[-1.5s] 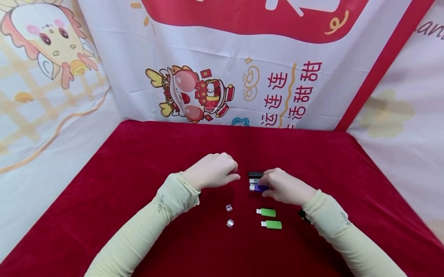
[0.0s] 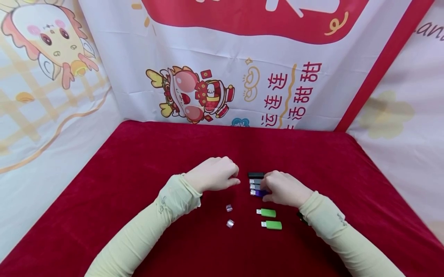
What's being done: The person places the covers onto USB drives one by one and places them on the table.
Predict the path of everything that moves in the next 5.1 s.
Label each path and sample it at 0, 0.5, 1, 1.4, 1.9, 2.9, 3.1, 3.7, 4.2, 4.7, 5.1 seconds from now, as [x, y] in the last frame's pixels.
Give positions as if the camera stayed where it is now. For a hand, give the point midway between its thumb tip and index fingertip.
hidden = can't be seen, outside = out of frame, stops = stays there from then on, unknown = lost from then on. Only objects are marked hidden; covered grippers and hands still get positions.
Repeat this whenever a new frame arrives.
green USB drive: [267, 212] [267, 212] [267, 212] [267, 212] [267, 212] [265, 211] [266, 204] [270, 187] [272, 183] stops
left hand: [232, 183] [230, 184] [229, 187] [229, 186] [227, 188] [225, 186] [225, 190] [227, 199] [225, 204] stops
right hand: [258, 197] [261, 193] [265, 202] [265, 207] [267, 216] [266, 213] [265, 208] [266, 193] [269, 187] stops

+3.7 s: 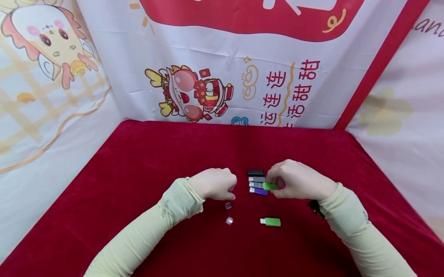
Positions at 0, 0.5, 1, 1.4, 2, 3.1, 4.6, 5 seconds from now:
green USB drive: [268, 185] [270, 181] [271, 180] [271, 180] [271, 181] [269, 182] [253, 187] [253, 188]
clear plastic USB cap: [228, 205] hidden hidden hidden [226, 204] [231, 184] [239, 186] [240, 187]
left hand: [226, 197] [224, 203] [223, 204] [223, 205] [221, 205] [225, 187] [233, 188] [233, 188]
right hand: [265, 191] [268, 185] [268, 184] [268, 184] [267, 186] [265, 187] [251, 191] [249, 191]

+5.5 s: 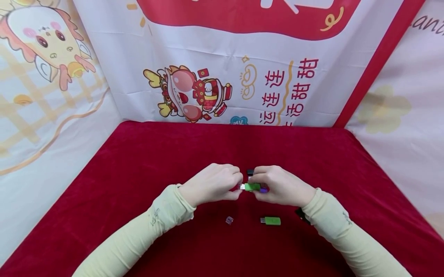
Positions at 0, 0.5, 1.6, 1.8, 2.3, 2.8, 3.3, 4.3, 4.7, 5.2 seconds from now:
green USB drive: [252, 187] [254, 181] [256, 176] [256, 176] [255, 177] [255, 177] [255, 179] [261, 190] [259, 194] [259, 195]
clear plastic USB cap: [241, 186] [244, 181] [245, 176] [245, 176] [245, 177] [245, 177] [245, 179] [252, 191] [251, 194] [251, 195]
left hand: [235, 188] [238, 182] [240, 179] [240, 180] [240, 179] [239, 179] [239, 182] [233, 184] stops
right hand: [248, 190] [249, 186] [250, 182] [250, 182] [249, 183] [248, 183] [248, 185] [256, 193] [255, 197] [255, 198]

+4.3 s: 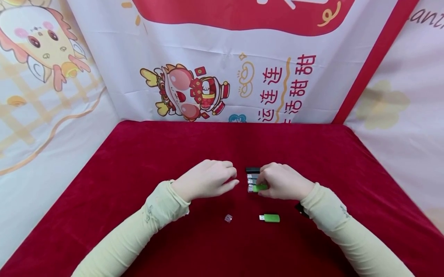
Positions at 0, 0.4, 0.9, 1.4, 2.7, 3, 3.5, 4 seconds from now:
left hand: [231, 182] [230, 182] [231, 184] [230, 185] [225, 185] [224, 185] [225, 187] [225, 190]
right hand: [254, 191] [254, 195] [254, 196] [254, 196] [270, 216] [269, 219] stops

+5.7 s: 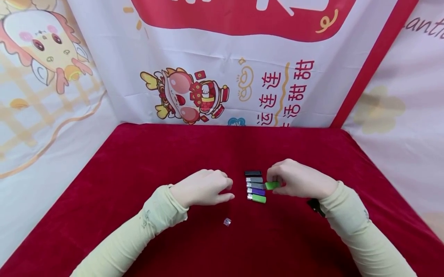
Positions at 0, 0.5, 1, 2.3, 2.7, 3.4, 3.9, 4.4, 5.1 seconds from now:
green USB drive: [271, 185] [272, 183] [273, 182] [272, 183] [272, 184] [271, 183] [261, 186] [257, 188] [255, 189]
clear plastic USB cap: [227, 222] [227, 222] [227, 222] [228, 222] [229, 220] [231, 206] [236, 186] [238, 188] [240, 190]
left hand: [225, 196] [223, 206] [223, 216] [221, 221] [222, 221] [225, 207] [231, 189] stops
right hand: [267, 191] [267, 188] [268, 188] [268, 190] [268, 190] [267, 189] [257, 192] [253, 194] [252, 194]

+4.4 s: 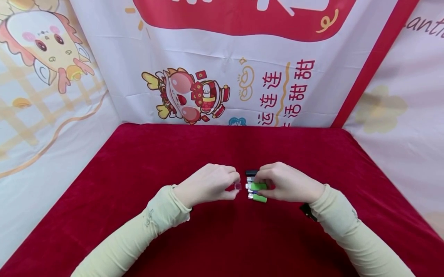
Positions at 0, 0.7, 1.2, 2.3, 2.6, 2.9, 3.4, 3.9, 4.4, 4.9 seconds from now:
clear plastic USB cap: [238, 186] [240, 189] [240, 189] [243, 185] [244, 183] stops
left hand: [233, 190] [233, 191] [233, 190] [236, 187] [237, 187] [238, 186] stops

